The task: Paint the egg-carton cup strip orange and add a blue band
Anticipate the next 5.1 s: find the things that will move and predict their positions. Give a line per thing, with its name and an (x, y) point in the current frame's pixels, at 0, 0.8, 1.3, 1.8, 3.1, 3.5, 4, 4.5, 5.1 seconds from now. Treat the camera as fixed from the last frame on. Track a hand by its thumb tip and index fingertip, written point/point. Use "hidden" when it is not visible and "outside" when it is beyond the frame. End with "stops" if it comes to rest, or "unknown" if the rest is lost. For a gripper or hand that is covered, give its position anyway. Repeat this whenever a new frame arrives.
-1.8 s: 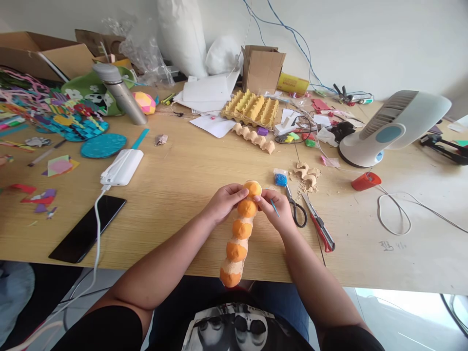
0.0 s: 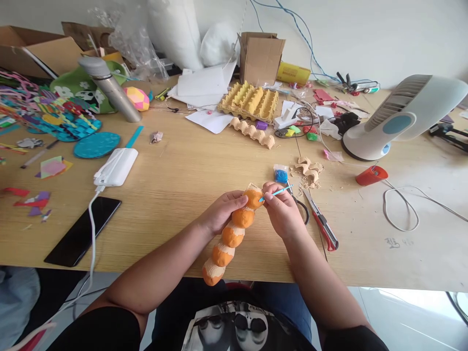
orange egg-carton strip: (233, 235) (233, 236) (233, 237) hidden (239, 233) (246, 234) (247, 234) stops
right hand: (264, 192)/(269, 198) (268, 192)/(272, 198) (267, 192)/(272, 197) (268, 190)/(271, 196) (256, 192)/(262, 198) (252, 195)/(258, 199) (254, 195)/(263, 197) (256, 193)/(263, 199) (258, 192)/(266, 198)

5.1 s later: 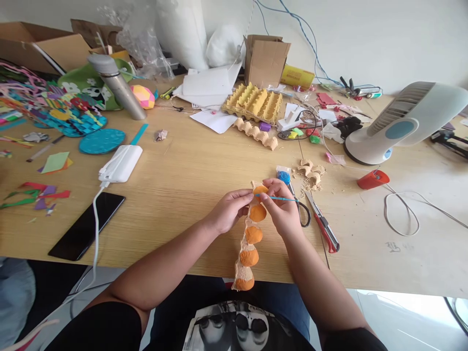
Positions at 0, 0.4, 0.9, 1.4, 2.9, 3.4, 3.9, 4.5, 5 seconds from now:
orange egg-carton strip: (252, 235) (254, 237) (248, 232) (246, 233) (243, 235) (240, 236) (243, 236) stops
right hand: (262, 192)/(269, 199) (264, 189)/(271, 197) (266, 193)/(274, 199) (261, 195)/(267, 200) (265, 194)/(270, 198) (263, 195)/(268, 199) (266, 194)/(271, 198) (272, 190)/(277, 196) (278, 186)/(281, 192)

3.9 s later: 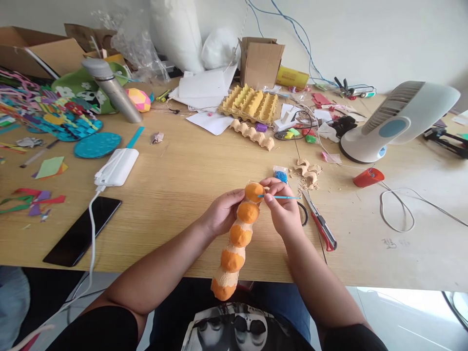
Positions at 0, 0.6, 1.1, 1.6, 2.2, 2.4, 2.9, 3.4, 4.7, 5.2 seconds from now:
orange egg-carton strip: (241, 237) (243, 240) (243, 238) (244, 242) (246, 232) (244, 232) (250, 221) (252, 211) (238, 202) (238, 202)
thin blue sculpting tool: (278, 197) (281, 195) (283, 192) (285, 195) (279, 196) (278, 195) (275, 195) (276, 189) (288, 186) (283, 191)
left hand: (246, 190)/(253, 194) (251, 195)/(255, 201) (253, 197)/(255, 203) (254, 203)/(258, 206) (247, 190)/(253, 192) (246, 188)/(252, 194) (244, 183)/(251, 184) (258, 210)/(249, 179) (226, 171)/(223, 164) (237, 182)/(237, 174)
right hand: (263, 194)/(268, 198) (268, 190)/(274, 196) (274, 186)/(278, 192) (275, 189)/(279, 196) (267, 183)/(259, 190) (266, 186)/(261, 194) (260, 188)/(259, 184) (263, 182)/(265, 179) (278, 184)/(281, 182) (268, 188)/(272, 191)

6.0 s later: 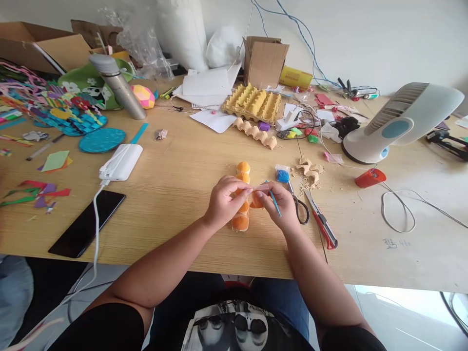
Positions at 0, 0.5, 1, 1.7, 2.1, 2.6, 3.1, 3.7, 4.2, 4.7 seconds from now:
thin blue sculpting tool: (275, 202) (280, 200) (281, 202) (284, 198) (285, 198) (280, 203) (281, 200) (313, 188) (312, 148) hidden
small bag of orange clay: (256, 199) (259, 199) (258, 202) (258, 200) (258, 200) (254, 204) (254, 199) (285, 169) (304, 148) (298, 148)
left hand: (251, 188)/(251, 191) (254, 190)/(253, 191) (255, 192)/(255, 195) (253, 190)/(250, 196) (251, 188)/(245, 195) (254, 193)/(252, 196) (249, 188)/(251, 191) (244, 183)/(248, 178) stops
right hand: (256, 192)/(255, 194) (260, 190)/(259, 193) (258, 195)/(258, 198) (261, 191)/(266, 195) (267, 188)/(264, 193) (258, 195)/(258, 199) (261, 189)/(261, 194) (298, 169)/(301, 174) (304, 148)/(303, 149) (282, 169)/(281, 169)

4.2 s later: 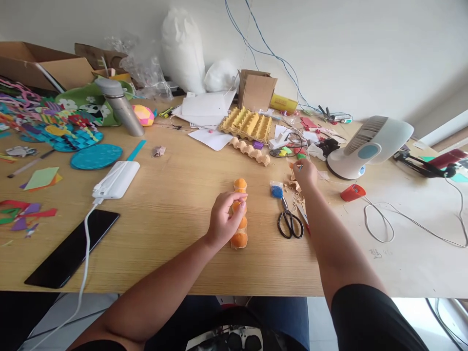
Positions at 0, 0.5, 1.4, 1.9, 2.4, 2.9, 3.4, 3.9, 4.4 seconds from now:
thin blue sculpting tool: (301, 166) hidden hidden hidden (268, 210) (272, 211) (265, 228) stops
small bag of blue clay: (276, 190) (277, 191) (271, 182) (259, 189) (257, 192) (263, 185) (262, 186) (259, 185) (263, 186)
left hand: (242, 202)/(246, 196) (240, 200)/(243, 195) (239, 196)/(241, 193) (245, 194)/(245, 184) (252, 216)/(251, 195) (252, 208)/(250, 197) (247, 205)/(248, 210) stops
right hand: (294, 166)/(293, 166) (275, 184)/(274, 184) (277, 178)/(277, 186) (261, 195)/(259, 202) (256, 202)/(253, 212) (255, 201)/(257, 213) (247, 211)/(247, 216) (250, 209)/(251, 215) (251, 209)/(249, 216)

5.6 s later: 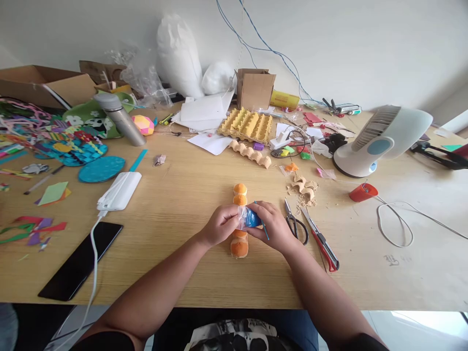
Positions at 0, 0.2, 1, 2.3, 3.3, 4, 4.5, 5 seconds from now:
thin blue sculpting tool: (265, 231) (267, 232) hidden (270, 225) (266, 227) (266, 226) (272, 216) (271, 217)
small bag of blue clay: (250, 217) (251, 218) (253, 218) (258, 210) (257, 215) (256, 212) (256, 211) (254, 215)
small piece of blue clay: hidden hidden hidden (234, 202) (247, 205) (246, 211) (234, 193) (237, 198)
left hand: (244, 214)/(240, 225) (241, 210)/(236, 222) (248, 215)/(250, 213) (230, 196)/(232, 199) (250, 217)/(248, 203) (246, 213)/(247, 210) (246, 212)/(237, 194) (246, 212)/(237, 197)
right hand: (241, 228)/(243, 207) (243, 227)/(245, 208) (245, 220)/(248, 207) (246, 215)/(253, 202) (247, 214)/(251, 204) (246, 215)/(249, 204) (250, 211)/(252, 210) (251, 209)/(251, 213)

